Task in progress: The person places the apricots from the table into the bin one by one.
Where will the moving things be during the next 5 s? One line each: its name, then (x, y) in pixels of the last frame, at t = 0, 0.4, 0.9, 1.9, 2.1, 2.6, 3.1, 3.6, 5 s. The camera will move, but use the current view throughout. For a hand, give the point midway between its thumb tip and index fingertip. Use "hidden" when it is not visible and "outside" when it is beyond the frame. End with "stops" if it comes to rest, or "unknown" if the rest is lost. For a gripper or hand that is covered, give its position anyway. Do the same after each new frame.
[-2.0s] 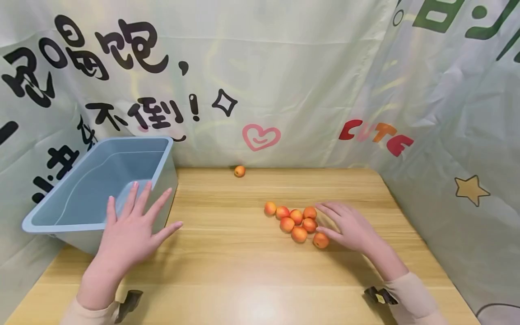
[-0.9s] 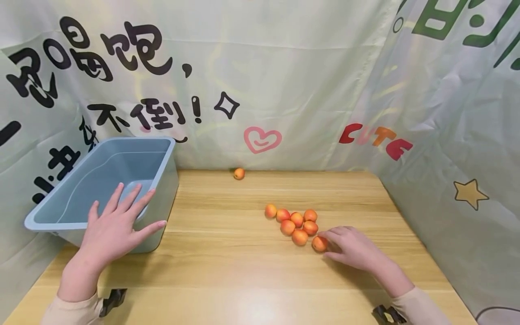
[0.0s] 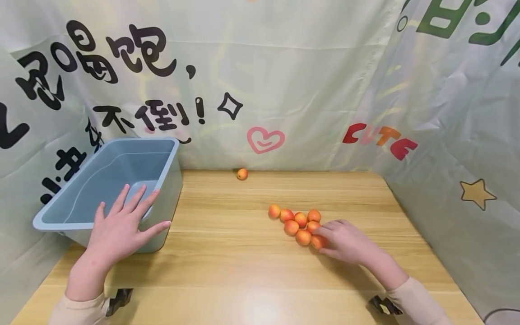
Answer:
orange apricot: (318, 242) (311, 233) (292, 222) (255, 203) (246, 201) (228, 191) (211, 176) (193, 166) (154, 168)
right hand: (320, 244) (309, 238) (293, 226) (256, 206) (248, 204) (230, 193) (212, 178) (193, 167) (156, 168)

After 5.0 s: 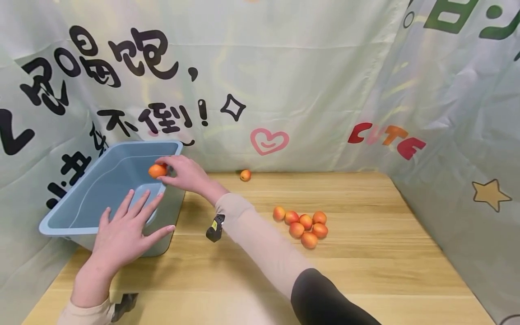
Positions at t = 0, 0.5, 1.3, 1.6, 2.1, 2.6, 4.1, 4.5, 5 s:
orange apricot: (279, 214) (279, 214) (279, 214) (279, 214) hidden hidden (278, 213) (272, 212) (257, 209)
right hand: (159, 171) (168, 172) (202, 188) (212, 189) (234, 191) (255, 197) (279, 214) (273, 214) (257, 210)

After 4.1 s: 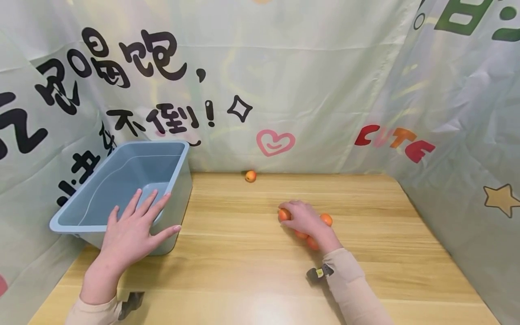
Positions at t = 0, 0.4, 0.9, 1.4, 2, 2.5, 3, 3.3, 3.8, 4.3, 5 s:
orange apricot: (284, 215) (278, 214) (262, 210) (250, 204) (236, 200) (226, 197) (211, 191) (204, 185) (191, 176) (172, 171) (162, 184)
right hand: (284, 216) (278, 215) (262, 211) (249, 205) (235, 202) (224, 198) (210, 191) (202, 186) (187, 177) (168, 173) (160, 176)

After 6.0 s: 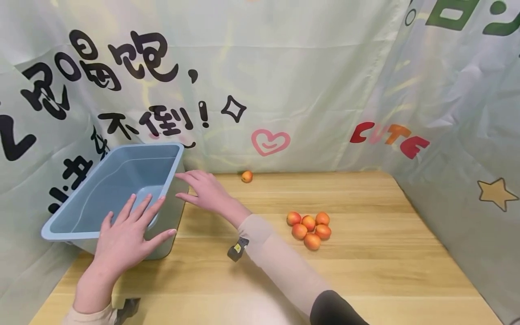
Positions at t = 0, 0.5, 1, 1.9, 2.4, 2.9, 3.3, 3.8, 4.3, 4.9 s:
red-orange apricot: (294, 218) (294, 218) (294, 218) hidden hidden (292, 218) (285, 217) (270, 216) (252, 212) (233, 206)
right hand: (178, 186) (202, 189) (231, 192) (266, 204) (282, 212) (290, 218) (284, 217) (268, 216) (249, 212) (229, 207)

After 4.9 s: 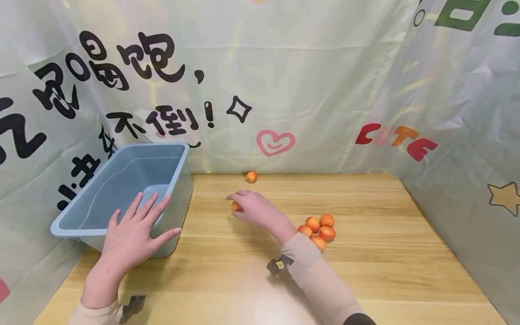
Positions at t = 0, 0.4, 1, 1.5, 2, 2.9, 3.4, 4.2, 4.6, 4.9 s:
red-orange apricot: (237, 206) (227, 200) (210, 193) (196, 182) (179, 171) (163, 176) hidden hidden hidden hidden
right hand: (233, 207) (223, 200) (204, 192) (190, 181) (172, 170) (158, 173) (165, 178) (190, 191) (209, 194) (227, 196)

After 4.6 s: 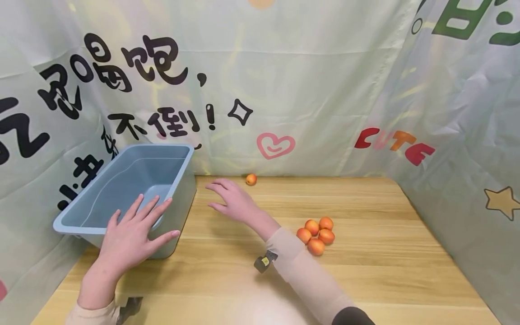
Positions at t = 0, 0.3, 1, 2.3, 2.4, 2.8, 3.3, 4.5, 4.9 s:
orange apricot: (304, 236) (304, 236) (304, 236) (304, 236) (304, 236) (303, 235) (297, 233) (266, 221) (254, 217)
blue plastic bin: (134, 197) (137, 196) (140, 194) hidden hidden hidden (147, 192) hidden (147, 191)
right hand: (210, 196) (228, 197) (262, 199) (302, 230) (302, 232) (301, 236) (296, 235) (264, 224) (253, 219)

